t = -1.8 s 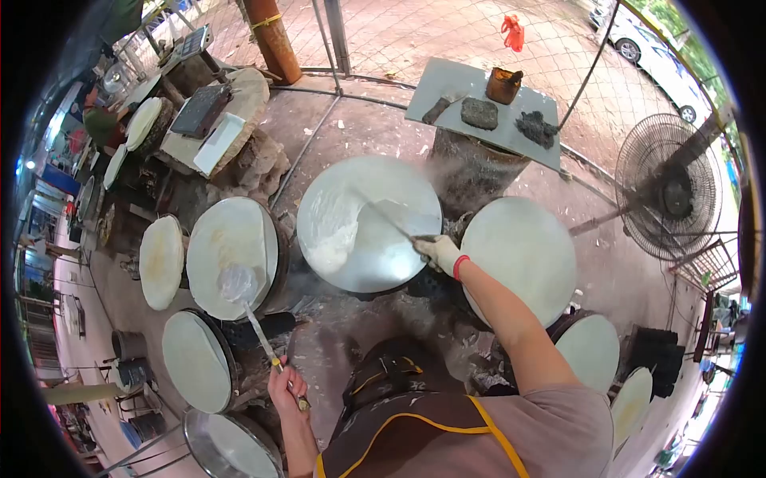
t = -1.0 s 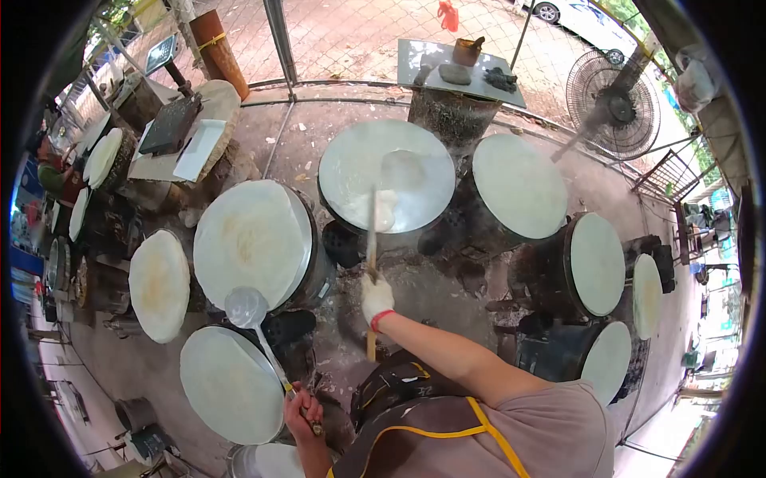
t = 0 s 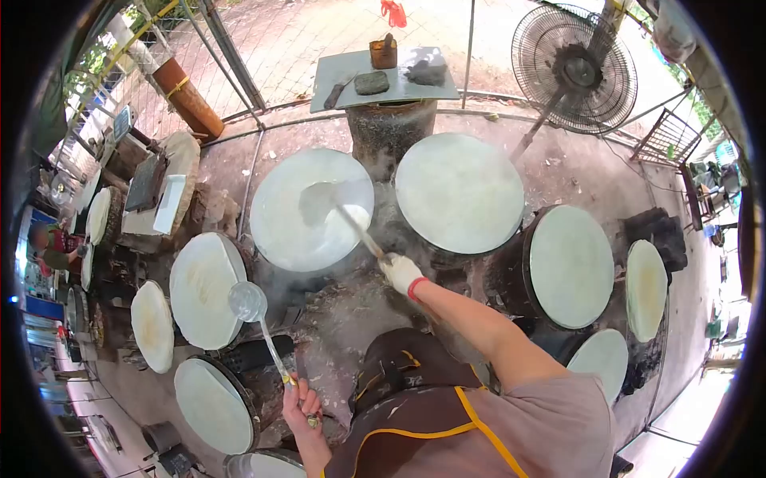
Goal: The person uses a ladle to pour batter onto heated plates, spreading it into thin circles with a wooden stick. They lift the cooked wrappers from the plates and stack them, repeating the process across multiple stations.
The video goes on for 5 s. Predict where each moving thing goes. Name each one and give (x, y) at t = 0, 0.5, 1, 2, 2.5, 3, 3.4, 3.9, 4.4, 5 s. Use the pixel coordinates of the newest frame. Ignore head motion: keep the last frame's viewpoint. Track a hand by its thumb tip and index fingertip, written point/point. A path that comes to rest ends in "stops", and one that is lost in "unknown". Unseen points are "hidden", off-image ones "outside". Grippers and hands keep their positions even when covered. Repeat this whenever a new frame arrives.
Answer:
long-handled metal ladle: (269, 342) (295, 315) (286, 320) (294, 310) (303, 304) (305, 262) (291, 288) (215, 419) outside outside
long flat wooden spreading stick: (375, 249) (393, 268) (382, 221) (355, 219) (359, 197) (355, 264) (348, 267) (273, 313) (185, 372) (163, 303)
pale thin round wrapper: (213, 405) (213, 405) (213, 405) (213, 405) (213, 405) (213, 405) (213, 405) (213, 405) (212, 410) (184, 361)
left hand: (290, 387)/(294, 376) (320, 366)/(322, 354) (306, 369)/(307, 358) (308, 350)/(311, 343) (316, 335)/(321, 337) (334, 279)/(333, 284) (305, 319)/(310, 317) (237, 435)/(236, 431) outside outside
right hand: (380, 264)/(384, 261) (402, 272)/(402, 270) (383, 227)/(386, 221) (357, 222)/(357, 219) (360, 208)/(363, 206) (367, 276)/(365, 271) (366, 273)/(361, 268) (278, 332)/(283, 327) (194, 384)/(201, 375) (170, 325)/(178, 324)

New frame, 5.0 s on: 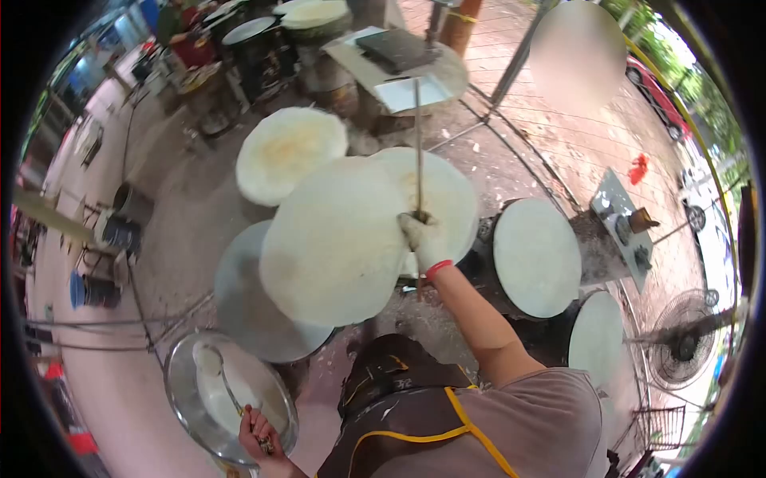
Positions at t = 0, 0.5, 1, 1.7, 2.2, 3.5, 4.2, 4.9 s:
long-handled metal ladle: (231, 394) (271, 350) (237, 375) (231, 375) (231, 365) (285, 441) (296, 433) (291, 443)
long flat wooden spreading stick: (420, 191) (480, 200) (346, 91) (272, 157) (284, 192) (336, 470) (350, 458) (316, 461)
pale thin round wrapper: (335, 241) (407, 212) (348, 175) (291, 125) (290, 153) stops
thin round wrapper with browned spots: (440, 197) (409, 200) (352, 206) hidden hidden hidden hidden hidden
left hand: (242, 412)/(246, 405) (278, 374)/(287, 366) (249, 396)/(253, 389) (246, 390)/(249, 385) (250, 382)/(252, 378) (306, 465)/(310, 458) (319, 455)/(320, 449) (311, 450)/(317, 450)
right hand: (402, 217)/(403, 222) (471, 212)/(478, 215) (384, 152)/(396, 136) (297, 144)/(293, 138) (297, 191)/(295, 184) (410, 297)/(413, 303) (419, 272)/(420, 277) (327, 461)/(313, 444)

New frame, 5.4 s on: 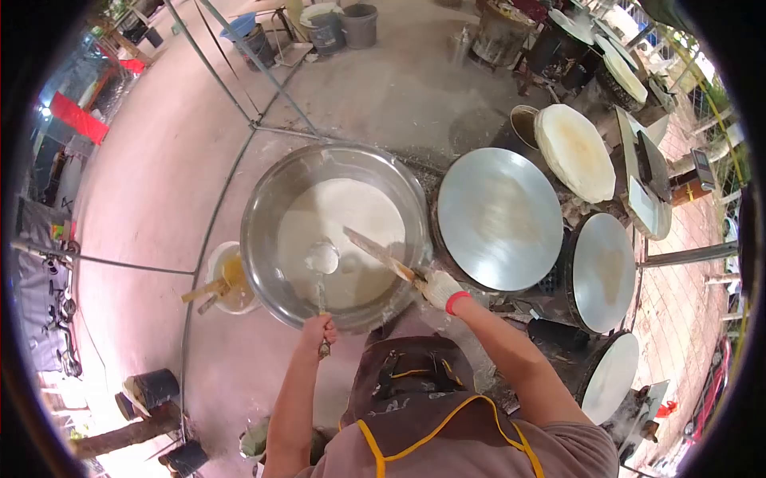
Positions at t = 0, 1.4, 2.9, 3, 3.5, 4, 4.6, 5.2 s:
long-handled metal ladle: (322, 293) (366, 272) (631, 262) (627, 253) (624, 236) (611, 230) (602, 234) (611, 234)
long flat wooden spreading stick: (405, 271) (457, 275) (622, 326) (618, 321) (622, 304) (620, 287) (630, 293) (620, 292)
left hand: (329, 313)/(330, 318) (366, 312)/(358, 322) (614, 268)/(615, 259) (608, 258)/(610, 250) (603, 236)/(611, 227) (584, 225)/(599, 219) (579, 242)/(588, 231) (599, 274)/(596, 271)
right hand: (415, 283)/(417, 273) (470, 297)/(460, 291) (616, 334)/(615, 335) (615, 327)/(613, 328) (621, 310)/(617, 308) (616, 293)/(615, 293) (627, 298)/(622, 294) (622, 304)/(617, 300)

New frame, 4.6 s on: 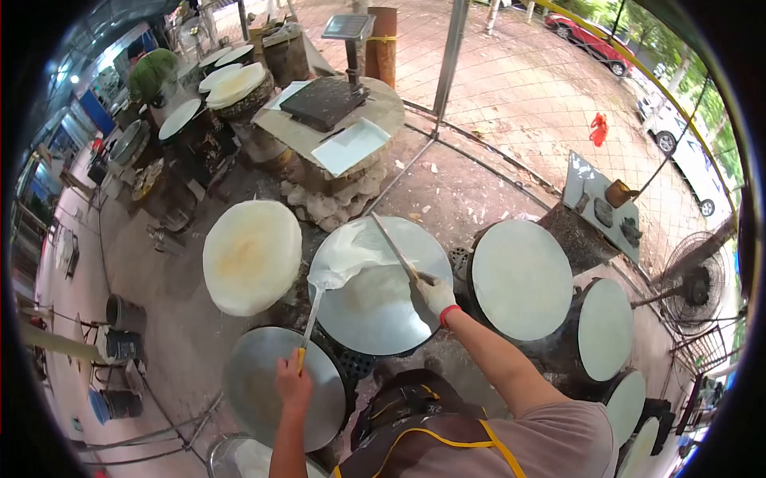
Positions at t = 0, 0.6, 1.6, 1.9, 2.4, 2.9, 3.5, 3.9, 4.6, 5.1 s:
long-handled metal ladle: (311, 320) (303, 334) (383, 379) (380, 380) (312, 398) (249, 455) (273, 465) (347, 453) (378, 427) (368, 412)
long flat wooden spreading stick: (410, 270) (397, 296) (417, 268) (434, 282) (374, 384) (358, 377) (380, 388) (444, 367) (455, 284) (442, 324)
left hand: (303, 370)/(297, 351) (338, 375)/(335, 373) (406, 421)/(397, 417) (400, 425)/(388, 418) (336, 450)/(333, 442) outside outside outside (403, 466)/(402, 457) (380, 458)/(382, 449)
right hand: (411, 284)/(406, 281) (413, 299)/(407, 300) (423, 282)/(416, 281) (441, 295)/(436, 296) (379, 392)/(375, 386) (356, 385)/(360, 381) (382, 400)/(387, 390) (448, 375)/(448, 369) (458, 294)/(459, 286) (450, 335)/(448, 324)

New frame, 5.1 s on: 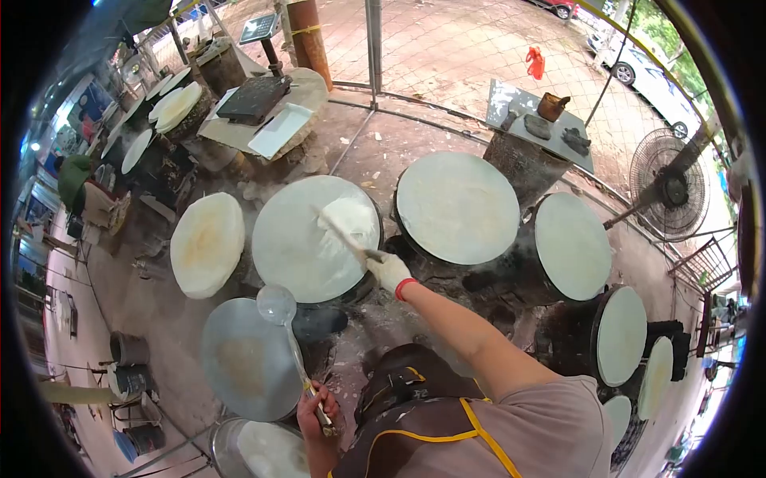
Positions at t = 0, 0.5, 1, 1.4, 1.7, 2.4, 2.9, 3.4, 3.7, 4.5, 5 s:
long-handled metal ladle: (293, 344) (316, 337) (325, 338) (317, 297) (293, 299) (225, 365) (226, 356) (210, 369) (208, 377) (218, 417) (230, 435)
long flat wooden spreading stick: (361, 255) (365, 249) (357, 222) (380, 278) (377, 260) (333, 314) (282, 352) (267, 351) (252, 357) (246, 362) (245, 377)
left hand: (315, 395)/(316, 386) (332, 384)/(335, 376) (337, 367)/(343, 369) (342, 315)/(339, 318) (308, 341)/(313, 340) (272, 394)/(271, 394) (249, 385)/(239, 379) (231, 404)/(218, 392) (228, 416)/(212, 399) (241, 454)/(223, 439) (263, 462)/(253, 457)
right hand: (370, 263)/(370, 254) (367, 254)/(367, 248) (363, 229)/(363, 227) (384, 284)/(380, 283) (383, 268)/(377, 261) (340, 323)/(335, 313) (292, 364)/(295, 352) (273, 361)/(278, 352) (258, 363)/(263, 358) (250, 366)/(252, 361) (253, 375)/(255, 374)

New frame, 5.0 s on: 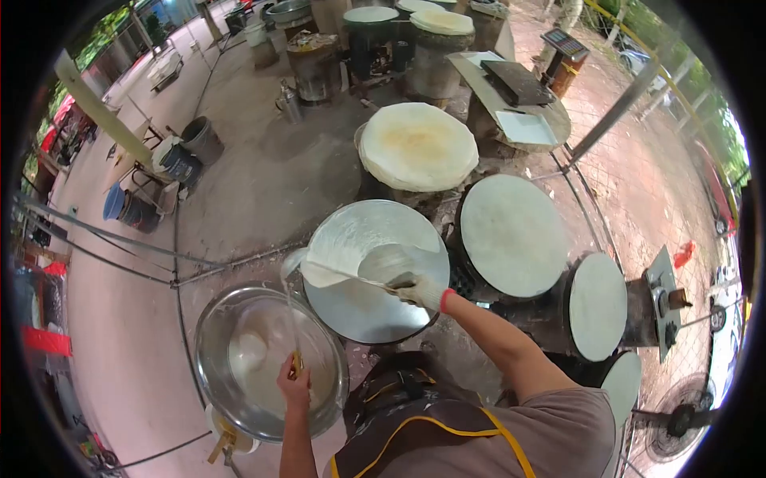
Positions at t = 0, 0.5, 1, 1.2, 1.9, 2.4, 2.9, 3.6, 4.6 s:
long-handled metal ladle: (293, 317) (280, 369) (300, 400) (305, 401) (307, 417) (264, 437) (258, 443) (279, 446) (372, 421)
long flat wooden spreading stick: (381, 286) (409, 254) (398, 245) (408, 290) (415, 302) (338, 357) (361, 371) (420, 353) (456, 355)
left hand: (306, 369)/(295, 355) (319, 400)/(314, 393) (335, 419)/(330, 413) (341, 422)/(335, 416) (332, 441)/(331, 433) (280, 467)/(284, 461) (268, 471)/(274, 465) (289, 471)/(295, 467) (385, 451)/(390, 445)
right hand: (396, 292)/(392, 290) (414, 256)/(410, 259) (403, 245)/(398, 248) (427, 286)/(425, 288) (431, 301)/(426, 305) (337, 364)/(334, 358) (354, 373)/(354, 369) (415, 362)/(415, 359) (465, 359)/(462, 352)

